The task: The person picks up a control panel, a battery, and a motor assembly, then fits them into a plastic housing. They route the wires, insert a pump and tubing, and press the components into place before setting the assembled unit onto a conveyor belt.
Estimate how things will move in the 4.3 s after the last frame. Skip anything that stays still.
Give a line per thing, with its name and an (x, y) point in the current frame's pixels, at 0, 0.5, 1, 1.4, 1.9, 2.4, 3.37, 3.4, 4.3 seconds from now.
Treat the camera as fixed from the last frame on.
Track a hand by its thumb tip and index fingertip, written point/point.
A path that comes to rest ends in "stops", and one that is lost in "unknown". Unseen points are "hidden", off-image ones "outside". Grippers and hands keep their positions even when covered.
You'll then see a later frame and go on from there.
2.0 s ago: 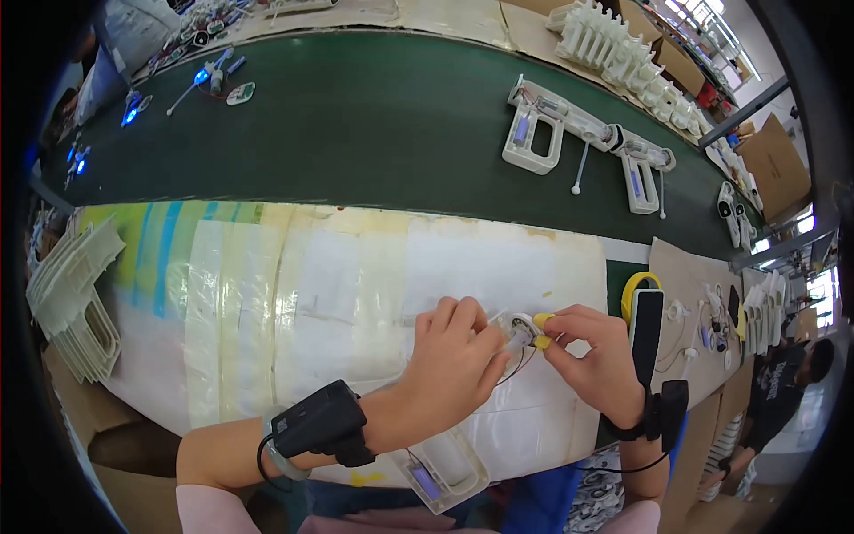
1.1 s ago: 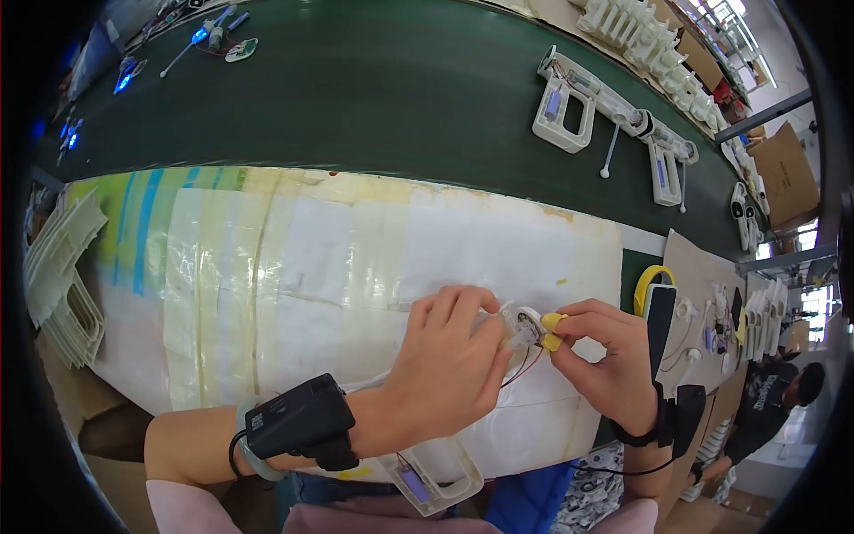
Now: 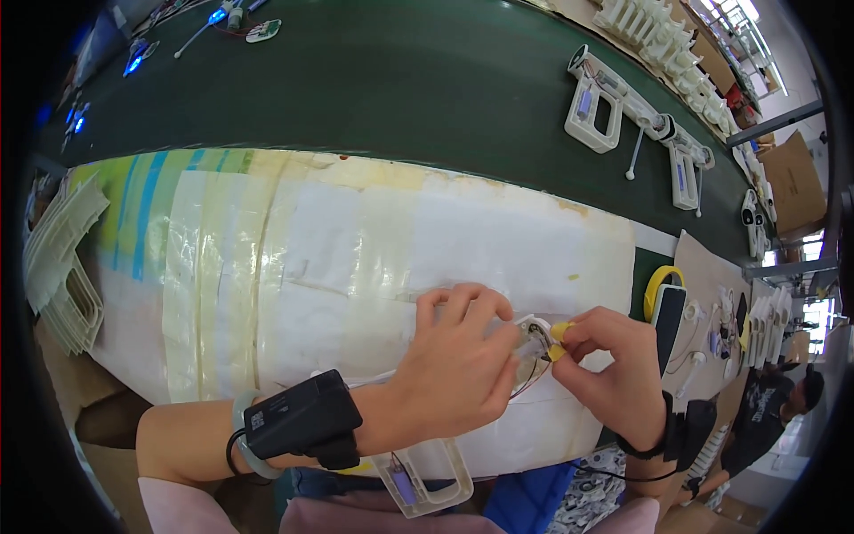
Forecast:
white toy gun housing with fitted components: (427, 454) (419, 453) (393, 416) (404, 423) (405, 413) (423, 392) (380, 405) (379, 406) (347, 400)
left hand: (507, 361)/(501, 353) (501, 356)/(495, 345) (338, 378)/(330, 373) (401, 424)/(403, 403) (383, 407)/(406, 382) (390, 415)/(398, 402) (339, 423)/(337, 403) (331, 423)/(330, 405) (306, 385)/(303, 364)
right hand: (561, 360)/(565, 342) (556, 354)/(555, 341) (503, 384)/(495, 355) (578, 349)/(507, 389) (518, 409)/(502, 352) (517, 416)/(499, 367) (463, 421)/(467, 380) (464, 422)/(468, 379) (465, 426)/(454, 408)

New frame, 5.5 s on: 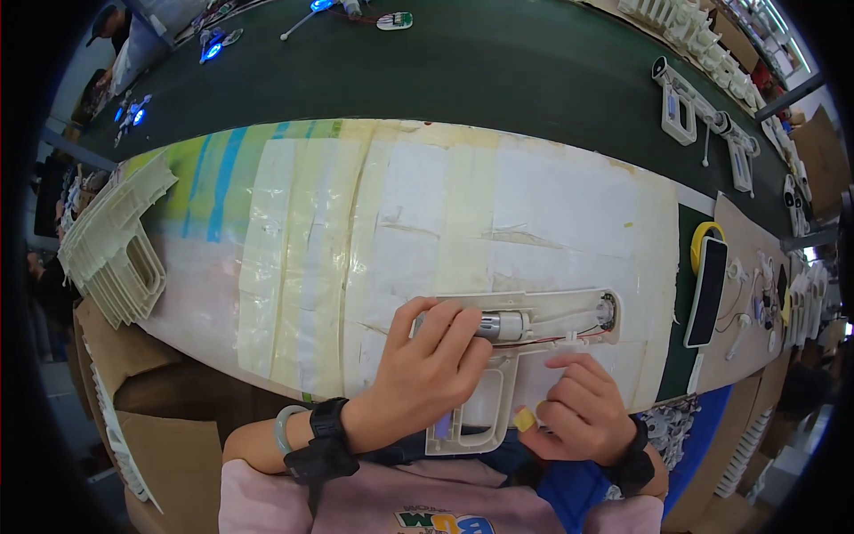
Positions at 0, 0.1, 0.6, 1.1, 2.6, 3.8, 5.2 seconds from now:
white toy gun housing with fitted components: (500, 347) (497, 343) (513, 308) (511, 316) (349, 313) (350, 308) (511, 331)
left hand: (467, 358)/(466, 351) (468, 356)/(464, 347) (497, 345)/(494, 333) (477, 358)/(482, 324) (432, 351)/(434, 284) (420, 365)/(425, 300) (447, 335)/(450, 330)
right hand: (531, 405)/(557, 409) (511, 410)/(541, 412) (503, 411)/(522, 394) (517, 410)/(529, 390) (438, 360)/(459, 365) (428, 353)/(448, 362) (507, 414)/(529, 403)

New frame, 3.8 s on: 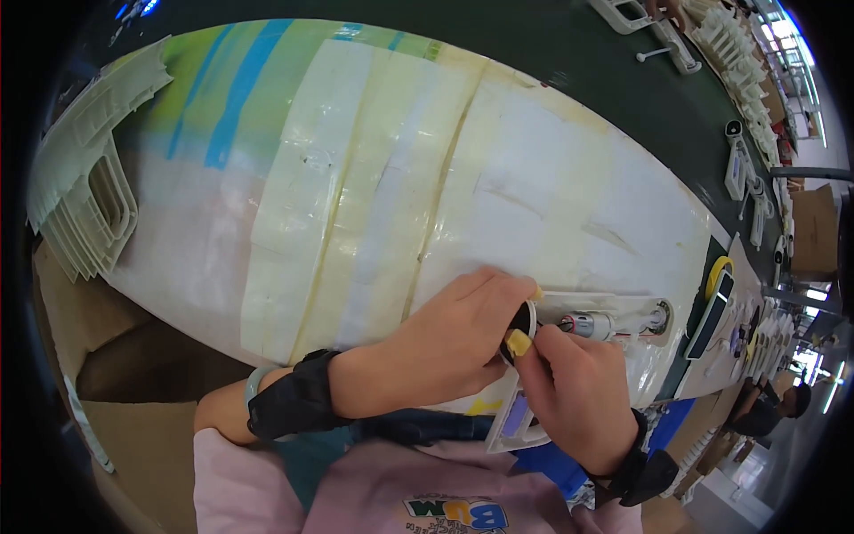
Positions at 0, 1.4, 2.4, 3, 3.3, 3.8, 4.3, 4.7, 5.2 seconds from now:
white toy gun housing with fitted components: (587, 331) (660, 345) (741, 165) (740, 145) stops
white toy gun housing shell: (91, 140) (91, 140) (91, 140) (91, 140) (87, 143) (445, 146) (527, 277) (528, 268) (528, 268)
left hand: (501, 362)/(536, 294) (533, 331)/(548, 329) (486, 239)/(476, 224) (117, 167)/(78, 144) (85, 177)/(60, 168) (353, 164)/(334, 170) (441, 272)/(450, 224) outside outside
right hand: (521, 352)/(545, 364) (550, 409)/(572, 399) (697, 171)/(703, 182) (692, 165)/(696, 174) (676, 197)/(681, 201) (588, 288)/(597, 279) (681, 407)/(687, 413) (661, 377)/(674, 374) (580, 360)/(608, 349)

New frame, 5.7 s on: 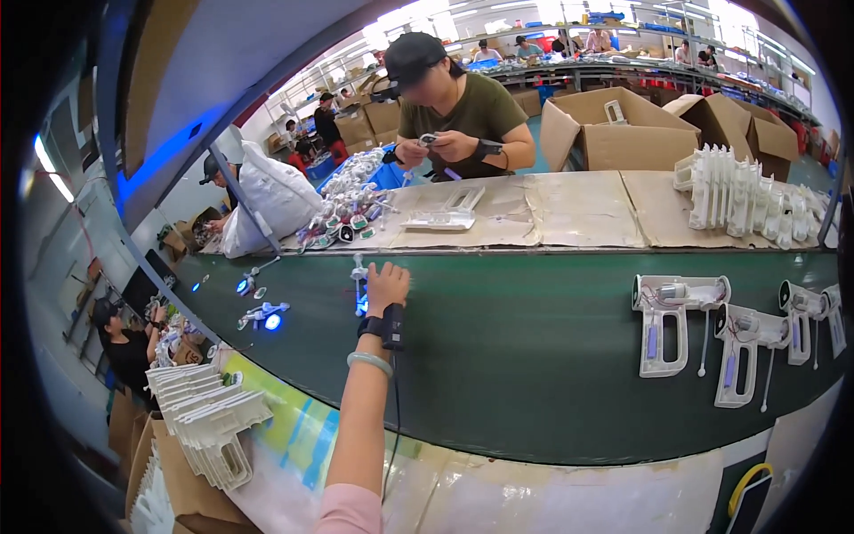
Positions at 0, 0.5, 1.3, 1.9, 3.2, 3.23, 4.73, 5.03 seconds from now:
wired control panel, battery, motor and LED assembly: (363, 287) (382, 337) (385, 347) (379, 359) outside outside hidden outside
left hand: (400, 290)/(397, 274) (374, 395)/(361, 377) (387, 387)/(380, 372) (395, 384)/(374, 358) outside outside (526, 472)/(511, 458) outside

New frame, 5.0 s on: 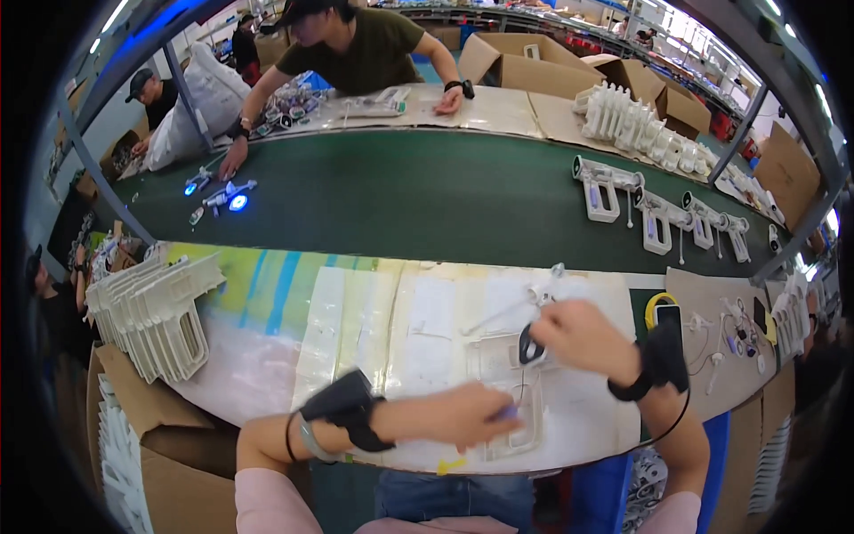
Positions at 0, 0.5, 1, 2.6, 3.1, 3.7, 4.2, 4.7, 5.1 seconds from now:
white toy gun housing shell: (518, 376) (510, 404) (509, 400) (516, 376) (517, 373) (524, 378) (528, 367) (522, 382) (519, 374)
wired control panel, battery, motor and LED assembly: (540, 314) (513, 319) (515, 314) (515, 323) (518, 323) (521, 325) (522, 325) (520, 322) (516, 318)
left hand: (522, 425)/(496, 430) (478, 399)/(472, 344) (483, 388)/(477, 342) (476, 384)/(480, 343) (475, 389)/(467, 335) (481, 414)/(473, 406) (491, 436)/(492, 414) (484, 436)/(490, 413) (483, 434)/(489, 410)
right hand: (537, 324)/(550, 331) (482, 366)/(498, 366) (484, 361)/(499, 356) (510, 412)/(515, 400) (504, 431)/(507, 413) (508, 442)/(503, 432) (495, 381)/(494, 365) (566, 300)/(577, 302) (536, 287)/(517, 240)

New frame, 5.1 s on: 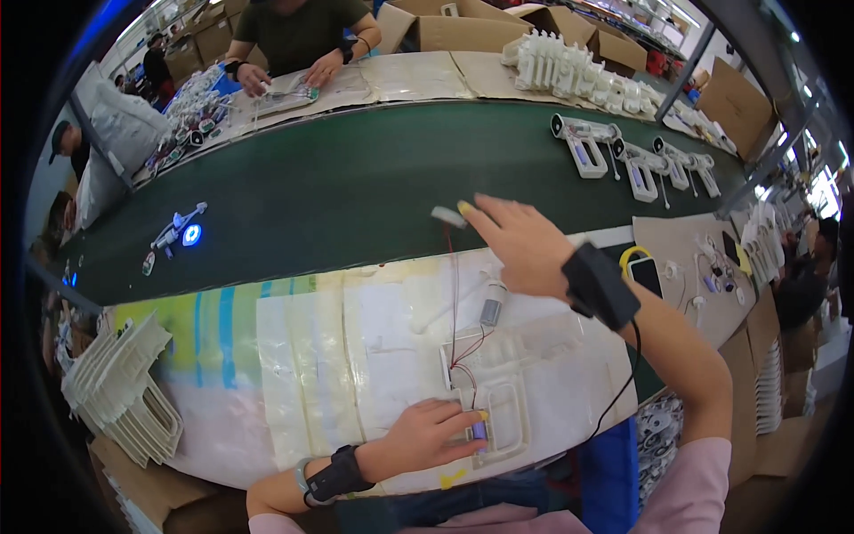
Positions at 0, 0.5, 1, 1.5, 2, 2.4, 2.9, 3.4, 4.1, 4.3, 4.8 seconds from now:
wired control panel, battery, motor and LED assembly: (490, 312) (519, 335) (498, 353) (499, 352) (545, 373) (507, 352) (497, 357) stops
left hand: (481, 443)/(481, 419) (491, 442)/(487, 419) (487, 442)/(482, 420) (486, 441)/(486, 419) (539, 339)/(547, 326) (527, 319)/(523, 305) (460, 439)/(440, 431) (495, 453)/(481, 448) (496, 436)/(487, 421) (489, 436)/(486, 413) (485, 430)/(480, 408)
right hand: (505, 270)/(475, 220) (553, 338)/(530, 321) (520, 323)/(516, 309) (440, 239)/(449, 229) (557, 453)/(570, 442) (584, 403)/(595, 393) (593, 366)/(599, 365) (507, 438)/(509, 419) (499, 401)/(493, 395) (492, 396)/(486, 392) (496, 392)/(486, 373)

